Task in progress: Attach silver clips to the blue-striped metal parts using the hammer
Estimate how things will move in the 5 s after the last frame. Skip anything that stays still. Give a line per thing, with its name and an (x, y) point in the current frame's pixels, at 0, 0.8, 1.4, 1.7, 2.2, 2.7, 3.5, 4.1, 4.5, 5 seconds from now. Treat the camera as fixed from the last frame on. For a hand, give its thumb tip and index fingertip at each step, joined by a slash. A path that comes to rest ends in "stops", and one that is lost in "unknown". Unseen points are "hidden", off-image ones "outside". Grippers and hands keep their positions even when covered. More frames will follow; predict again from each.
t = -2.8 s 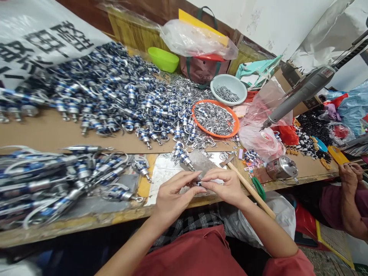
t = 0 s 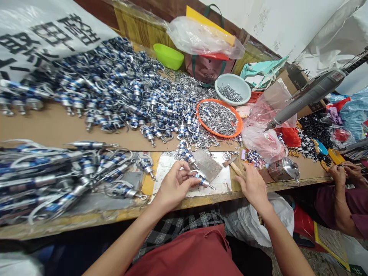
wooden-handled hammer: (248, 183) (243, 192) (250, 186) stops
left hand: (200, 178)/(188, 171) (202, 177)/(187, 171) (202, 186)/(203, 183) (202, 187)/(200, 187) (202, 179)/(204, 180) (203, 183)/(202, 172) (201, 184)/(207, 180) (201, 184)/(206, 183) (202, 184)/(204, 188) (206, 192)/(200, 173)
right hand: (237, 176)/(237, 166) (237, 188)/(227, 175) (219, 154)/(213, 155) (214, 159)/(210, 159) (217, 152)/(215, 153) (209, 176)/(201, 178) (211, 183)/(209, 178) (211, 188)/(208, 185) (216, 192)/(206, 189) (209, 190)/(205, 187)

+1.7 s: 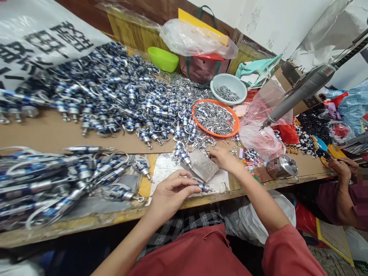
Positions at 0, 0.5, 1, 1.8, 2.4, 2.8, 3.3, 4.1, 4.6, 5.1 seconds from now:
blue-striped metal part: (201, 186) (203, 179) (199, 179) (199, 181) (199, 181) (200, 181) (198, 184) (198, 180) stops
left hand: (198, 187)/(197, 187) (199, 179)/(201, 180) (200, 183)/(199, 172) (198, 184)/(204, 179) (197, 184)/(202, 183) (199, 184)/(200, 188) (202, 192)/(197, 173) (202, 184)/(186, 174) stops
right hand: (212, 158)/(208, 159) (215, 152)/(212, 153) (205, 176)/(197, 178) (207, 183)/(205, 178) (208, 188)/(204, 185) (213, 191)/(203, 189) (205, 190)/(201, 187) (213, 160)/(209, 161) (206, 182)/(196, 182) (237, 175)/(236, 169)

